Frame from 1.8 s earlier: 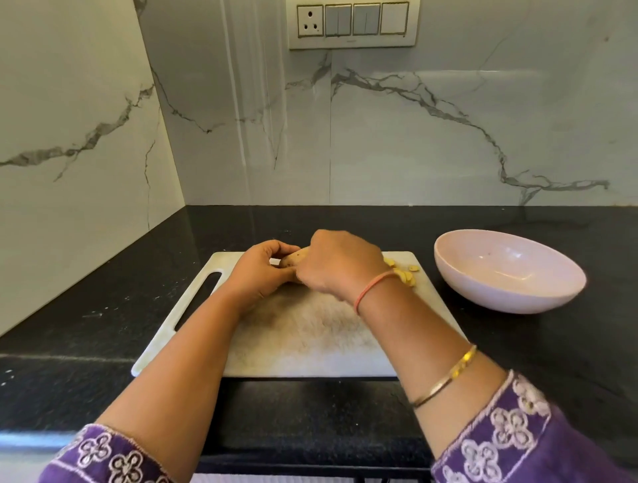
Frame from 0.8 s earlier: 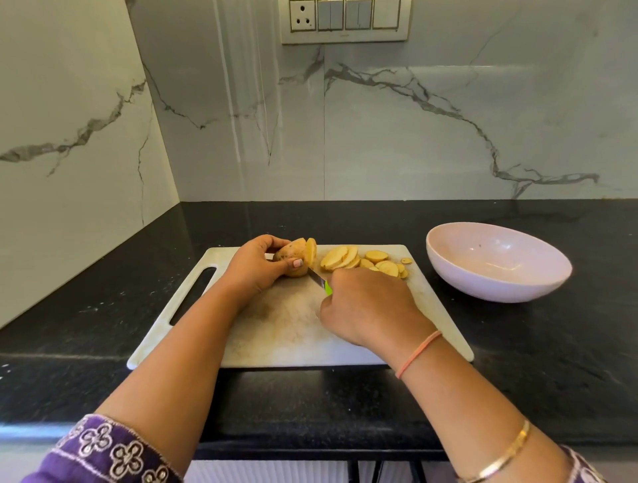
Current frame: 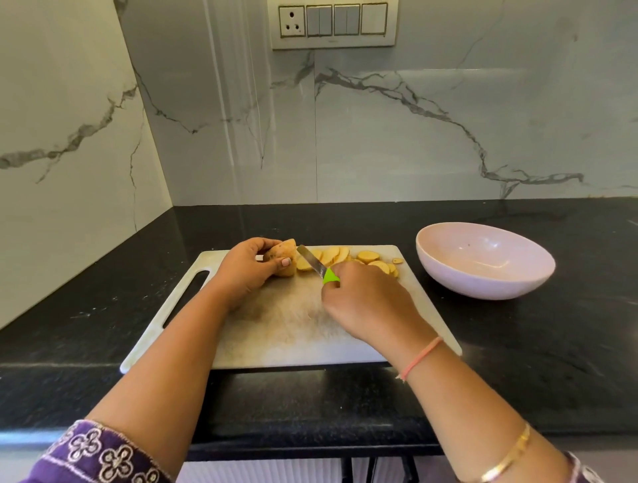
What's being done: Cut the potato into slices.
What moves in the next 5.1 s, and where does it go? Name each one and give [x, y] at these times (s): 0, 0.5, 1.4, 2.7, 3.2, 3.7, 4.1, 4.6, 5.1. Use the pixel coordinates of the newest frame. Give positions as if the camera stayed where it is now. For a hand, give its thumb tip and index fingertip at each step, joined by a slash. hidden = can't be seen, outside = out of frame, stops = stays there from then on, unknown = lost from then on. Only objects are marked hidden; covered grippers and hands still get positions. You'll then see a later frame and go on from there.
small knife with green handle: [322, 270] [321, 285] [316, 251] hidden [304, 257] [305, 270] [306, 280] [329, 275] [314, 250]
left hand: [290, 259]/[282, 241] [295, 258]/[286, 238] [303, 263]/[294, 245] [301, 276]/[294, 256] [302, 275]/[295, 255] [297, 271]/[299, 255] [298, 264]/[289, 250] [298, 261]/[289, 246] [297, 263]/[293, 245]
right hand: [329, 278]/[334, 290] [323, 289]/[327, 292] [321, 257]/[318, 243] [300, 243]/[311, 247] [302, 280]/[309, 257] [296, 261]/[301, 264] [305, 292]/[309, 292] [334, 280]/[334, 284] [321, 255]/[318, 235]

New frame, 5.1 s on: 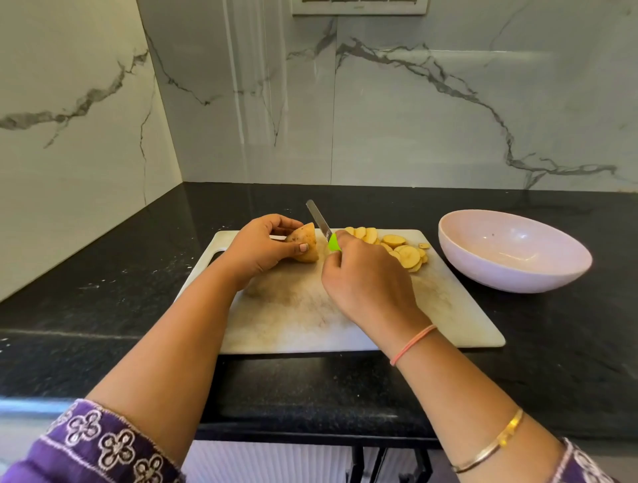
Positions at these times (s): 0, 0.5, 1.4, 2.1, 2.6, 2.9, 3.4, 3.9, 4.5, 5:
small knife with green handle: [328, 233] [316, 232] [321, 262] [331, 272] [344, 269] [353, 267] [346, 246] [316, 235] [314, 239] [314, 246]
right hand: [336, 238]/[333, 218] [322, 240]/[328, 207] [314, 274]/[320, 275] [334, 281]/[334, 285] [355, 279]/[361, 294] [358, 271]/[362, 281] [354, 250]/[347, 245] [321, 244]/[324, 225] [312, 259]/[322, 222] [309, 260]/[312, 263]

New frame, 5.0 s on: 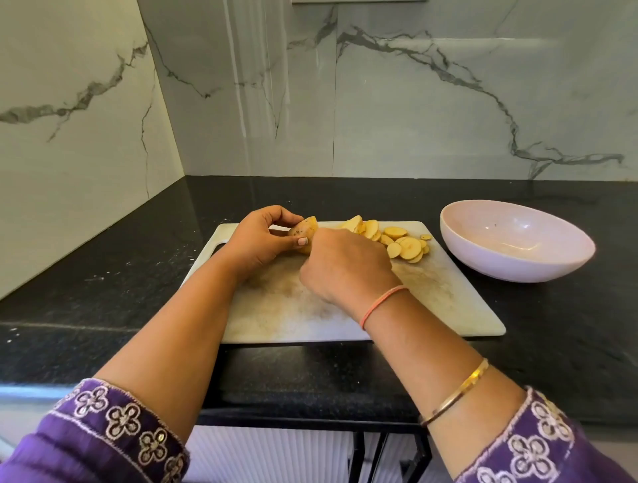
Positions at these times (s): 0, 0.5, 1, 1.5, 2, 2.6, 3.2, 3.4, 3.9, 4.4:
small knife with green handle: [316, 235] [317, 242] [317, 250] [330, 256] [344, 265] [325, 246] [344, 247] [336, 235] [317, 225] [317, 230]
right hand: [311, 249]/[314, 252] [318, 234]/[320, 231] [312, 267]/[314, 265] [335, 265]/[340, 276] [358, 271]/[369, 282] [326, 251]/[333, 262] [350, 255]/[357, 272] [341, 238]/[336, 252] [319, 235]/[326, 208] [319, 241]/[326, 207]

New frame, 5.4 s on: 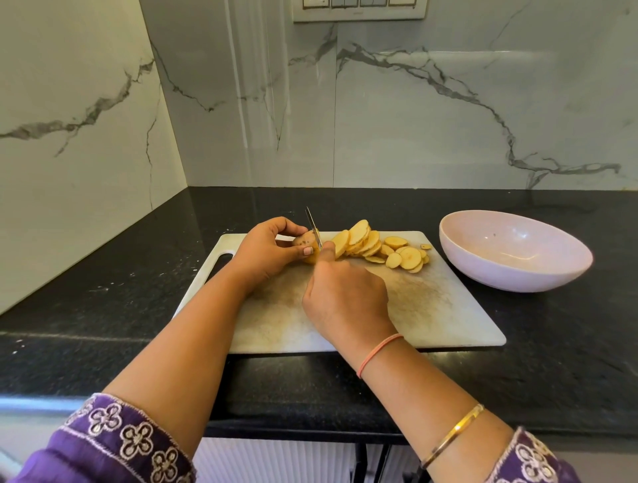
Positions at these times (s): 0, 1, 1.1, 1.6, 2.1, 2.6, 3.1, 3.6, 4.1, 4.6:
small knife with green handle: [318, 237] [316, 246] [310, 240] hidden hidden hidden hidden [329, 264] [328, 273] [342, 276]
right hand: [315, 261]/[326, 218] [312, 269]/[320, 240] [309, 264]/[311, 258] [311, 247]/[315, 247] [315, 259]/[318, 261] [314, 277]/[318, 277] [313, 273]/[321, 277] [333, 270]/[324, 278] [325, 283]/[343, 294] [354, 285]/[370, 297]

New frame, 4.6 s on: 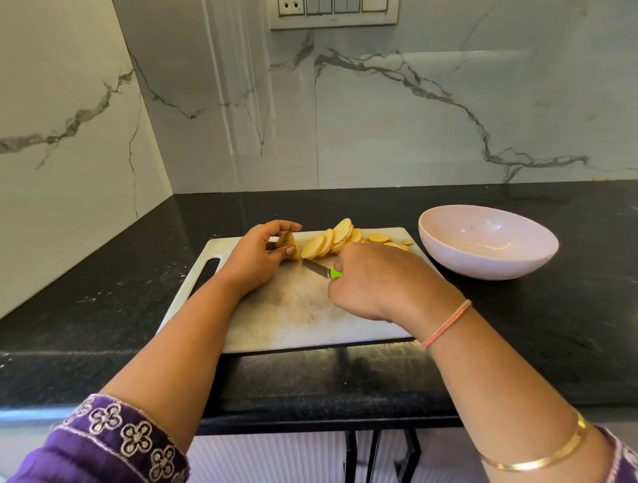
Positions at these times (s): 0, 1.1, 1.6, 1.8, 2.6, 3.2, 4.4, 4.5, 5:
potato: [289, 246] [293, 242] [304, 244] [297, 239] [290, 244] stops
small knife with green handle: [327, 272] [315, 251] [325, 243] [319, 242] [304, 244] [305, 257] [306, 241] [304, 242] [301, 246]
left hand: [291, 247]/[300, 225] [303, 247]/[298, 221] [310, 254]/[306, 221] [304, 246]/[293, 225] [295, 245]/[290, 228] [295, 241]/[289, 229] [296, 249]/[291, 229] stops
right hand: [339, 279]/[353, 290] [320, 254]/[317, 250] [331, 249]/[326, 248] [323, 247]/[321, 239] [306, 248]/[307, 237] [303, 265]/[308, 268] [308, 246]/[311, 247] [305, 245]/[309, 244] [299, 261]/[305, 230]

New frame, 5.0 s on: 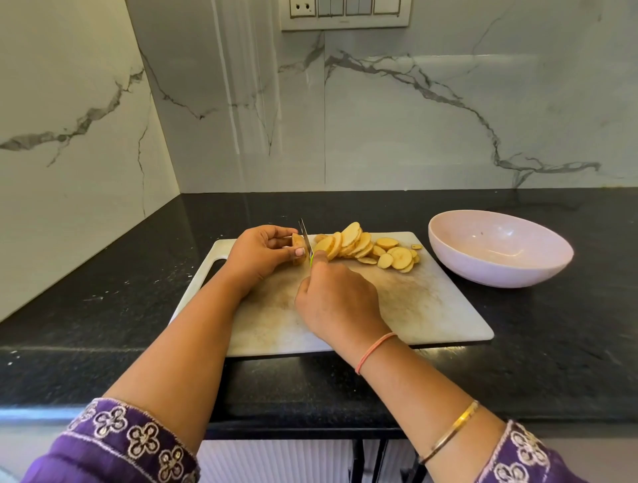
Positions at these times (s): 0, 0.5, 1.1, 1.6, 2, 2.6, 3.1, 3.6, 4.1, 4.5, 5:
small knife with green handle: [309, 249] [304, 235] [303, 247] [309, 264] [313, 247] [308, 247] [304, 247] [305, 241] [303, 238] [301, 248] [305, 255]
right hand: [306, 264]/[314, 233] [304, 248]/[308, 245] [297, 270]/[305, 260] [309, 273]/[313, 283] [317, 252]/[314, 241] [312, 251]/[310, 229] [305, 253]/[309, 222] [308, 246]/[313, 219] [303, 247]/[307, 240] [299, 263]/[304, 261] [301, 263]/[302, 259]

